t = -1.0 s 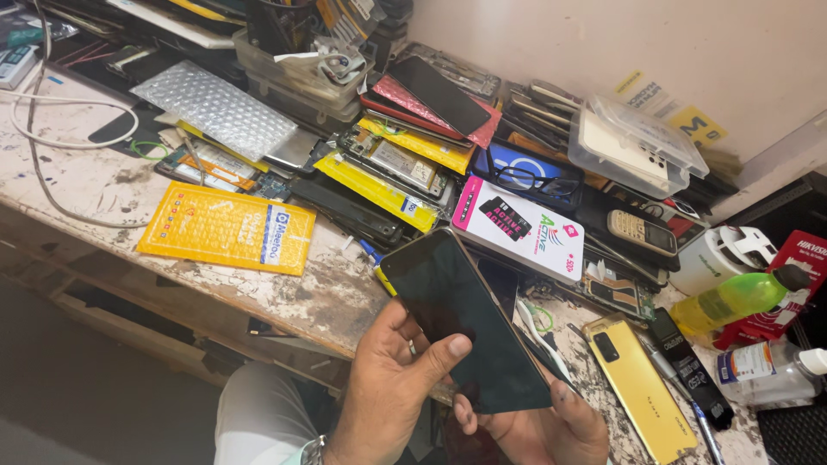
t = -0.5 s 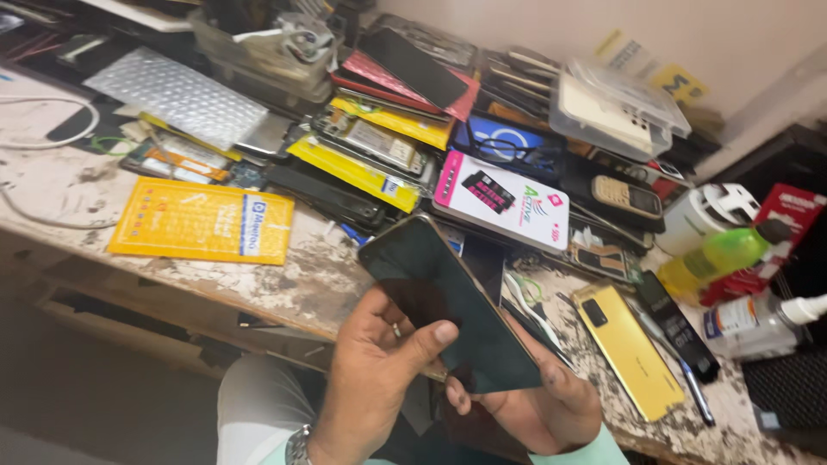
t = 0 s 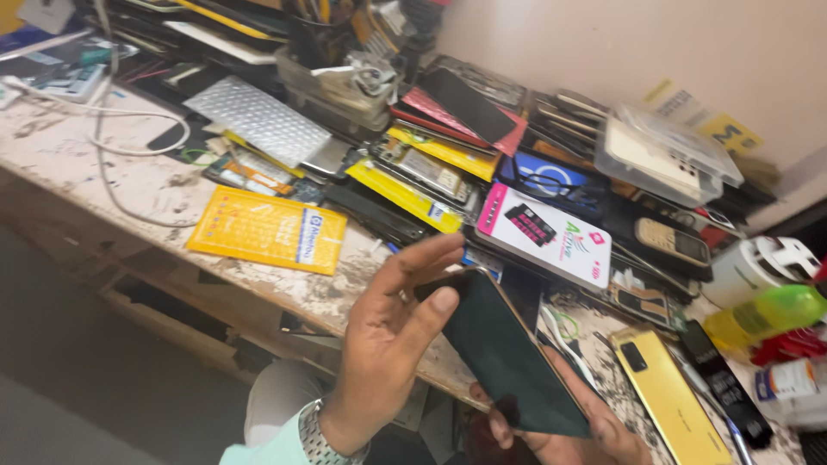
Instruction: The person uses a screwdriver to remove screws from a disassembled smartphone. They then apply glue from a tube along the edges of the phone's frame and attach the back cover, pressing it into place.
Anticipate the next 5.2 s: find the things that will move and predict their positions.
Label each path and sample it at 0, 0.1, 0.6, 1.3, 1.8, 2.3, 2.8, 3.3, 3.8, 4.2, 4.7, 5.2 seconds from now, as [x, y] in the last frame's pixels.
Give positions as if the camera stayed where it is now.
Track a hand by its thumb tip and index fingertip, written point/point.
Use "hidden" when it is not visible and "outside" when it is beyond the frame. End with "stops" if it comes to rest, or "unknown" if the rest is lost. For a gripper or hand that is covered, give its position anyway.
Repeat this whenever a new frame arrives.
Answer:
black smartphone without back cover: [507, 355] [502, 356] [492, 364] [485, 363] [490, 362] [483, 328] [478, 322] [488, 338] [460, 330] [463, 321] [467, 329] [475, 337]
left hand: [449, 299]/[452, 243] [448, 290]/[464, 259] [441, 287]/[455, 275] [440, 288]/[451, 275] [446, 289]/[461, 272] [437, 328]/[482, 318] [485, 356]/[482, 320] [481, 346]/[473, 294] [470, 332]/[457, 283] [482, 337]/[456, 287] [487, 343]/[462, 294] [490, 348]/[473, 284]
right hand: [602, 421]/[506, 346] [595, 413]/[505, 343] [579, 414]/[516, 373] [568, 411]/[517, 367] [575, 409]/[512, 366] [510, 420]/[548, 359] [485, 414]/[546, 362] [535, 424]/[526, 359] [510, 419]/[524, 359] [498, 342]/[514, 323] [517, 337]/[523, 333] [516, 362]/[522, 339]

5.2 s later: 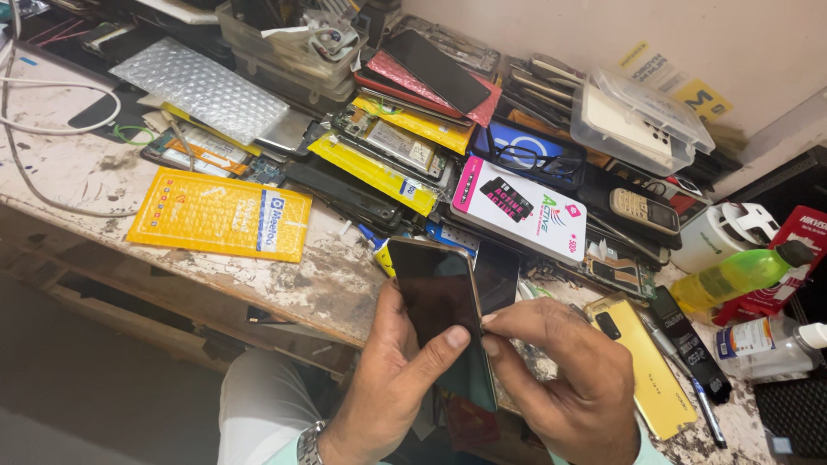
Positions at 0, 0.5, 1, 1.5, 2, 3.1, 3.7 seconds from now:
black smartphone without back cover: [446, 320] [446, 323] [453, 346] [451, 343] [446, 339] [437, 341] [449, 339]
left hand: [462, 333]/[443, 262] [463, 338]/[441, 263] [450, 353]/[465, 284] [455, 358]/[458, 286] [452, 355]/[455, 287] [431, 334]/[439, 268] [442, 332]/[456, 256]
right hand: [490, 344]/[496, 321] [491, 351]/[501, 332] [466, 379]/[479, 349] [471, 376]/[488, 356] [465, 375]/[481, 363] [554, 349]/[569, 335] [450, 444]/[495, 340]

